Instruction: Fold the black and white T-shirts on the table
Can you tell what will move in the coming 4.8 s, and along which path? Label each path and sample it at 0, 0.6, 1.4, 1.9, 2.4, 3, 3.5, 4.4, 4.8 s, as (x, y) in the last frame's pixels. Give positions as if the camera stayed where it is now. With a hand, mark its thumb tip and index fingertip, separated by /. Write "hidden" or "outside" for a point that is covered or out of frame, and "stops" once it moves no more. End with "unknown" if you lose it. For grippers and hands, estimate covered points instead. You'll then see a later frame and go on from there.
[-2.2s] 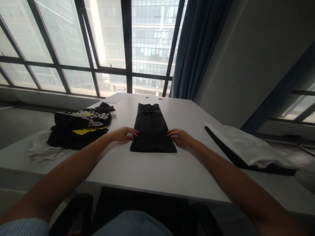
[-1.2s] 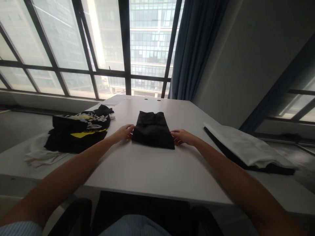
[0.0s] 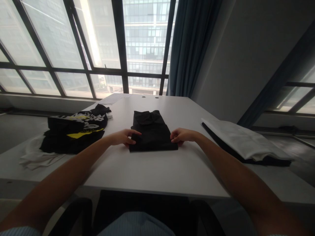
left hand: (136, 144)/(141, 135) (136, 134)/(135, 129) (148, 142)/(150, 135) (139, 137)/(138, 129) (129, 138)/(134, 135) (131, 126)/(132, 127) (134, 132)/(133, 123) (142, 135)/(144, 128) (144, 140)/(148, 134)
right hand: (170, 144)/(172, 141) (165, 134)/(166, 131) (155, 136)/(153, 129) (158, 137)/(158, 130) (171, 136)/(165, 134) (167, 124)/(167, 125) (164, 132)/(161, 125) (161, 129)/(160, 122) (156, 135)/(154, 130)

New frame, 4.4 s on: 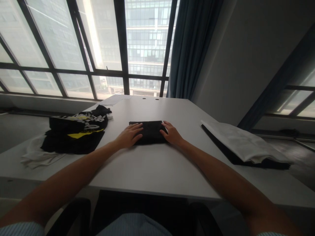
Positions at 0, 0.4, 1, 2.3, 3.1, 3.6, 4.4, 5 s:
left hand: (141, 136)/(143, 129) (144, 141)/(148, 135) (143, 138)/(142, 131) (145, 152)/(148, 142) (134, 140)/(136, 138) (133, 139)/(133, 138) (136, 132)/(136, 131) (132, 145)/(132, 144)
right hand: (160, 130)/(159, 124) (156, 137)/(153, 132) (155, 139)/(152, 133) (171, 138)/(165, 131) (165, 137)/(165, 135) (165, 136)/(161, 134) (166, 131)/(163, 130) (167, 140)/(166, 139)

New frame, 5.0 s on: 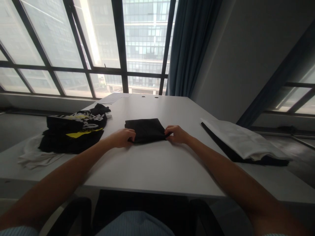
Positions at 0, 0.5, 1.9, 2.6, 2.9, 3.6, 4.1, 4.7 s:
plain black T-shirt: (146, 130) (146, 132) (159, 132) (181, 115) (195, 114) (199, 115) stops
black T-shirt with yellow and white print: (75, 130) (75, 130) (75, 130) (75, 130) (75, 130) (73, 131) (126, 115) (147, 129)
left hand: (131, 144)/(131, 143) (142, 137)/(141, 130) (142, 139)/(145, 135) (139, 137)/(138, 133) (138, 137)/(137, 132) (106, 123)/(101, 123) (144, 97)/(142, 100) (133, 138)/(133, 137)
right hand: (167, 138)/(166, 137) (156, 137)/(155, 131) (167, 131)/(167, 125) (175, 122)/(176, 119) (187, 119)/(190, 118) (179, 129)/(176, 128) (162, 126)/(166, 112) (178, 120)/(177, 121)

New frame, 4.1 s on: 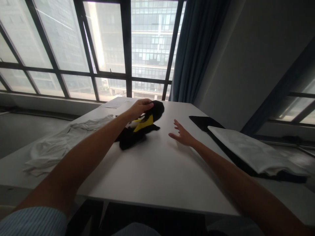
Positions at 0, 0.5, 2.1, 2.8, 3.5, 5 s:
black T-shirt with yellow and white print: (140, 125) (157, 137) (158, 143) (157, 147) (159, 136) (158, 132)
left hand: (155, 105)/(151, 107) (140, 145)/(139, 144) (137, 130)/(132, 124) (140, 120)/(137, 119) (142, 118)/(141, 114) (124, 133)/(125, 133)
right hand: (169, 134)/(174, 120) (186, 128)/(184, 129) (180, 141)/(181, 132) (175, 129)/(179, 125) (180, 124)/(182, 119) (203, 137)/(201, 136)

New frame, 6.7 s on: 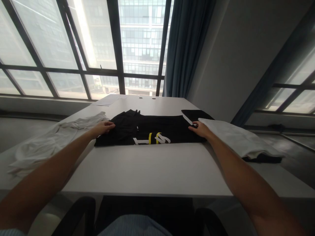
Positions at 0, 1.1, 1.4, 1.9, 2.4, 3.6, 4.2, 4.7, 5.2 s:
black T-shirt with yellow and white print: (153, 130) (153, 129) (152, 128) (152, 129) (151, 129) (151, 130) (148, 140) (150, 148) (149, 134)
right hand: (189, 127)/(192, 123) (193, 130)/(193, 124) (192, 129)/(192, 124) (186, 126)/(188, 122) (178, 132)/(178, 128) (190, 143)/(190, 141) (180, 126)/(181, 125) (178, 126)/(176, 122) (184, 121)/(184, 119)

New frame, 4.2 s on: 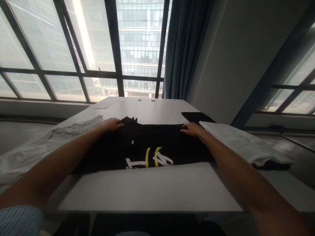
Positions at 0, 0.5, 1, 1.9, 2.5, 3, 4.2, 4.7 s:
black T-shirt with yellow and white print: (148, 146) (150, 153) (149, 139) (149, 143) (148, 143) (148, 144) (153, 136) (148, 137)
left hand: (125, 125)/(120, 126) (128, 122)/(124, 119) (119, 109)/(119, 105) (115, 132)/(113, 137) (125, 139)/(125, 132) (118, 159)/(127, 141) (130, 119)/(130, 119) (139, 113)/(133, 114)
right hand: (181, 131)/(181, 129) (179, 130)/(177, 126) (184, 124)/(184, 123) (197, 135)/(191, 135) (183, 133)/(181, 131) (184, 133)/(182, 130) (181, 142)/(181, 143) (174, 145)/(171, 142)

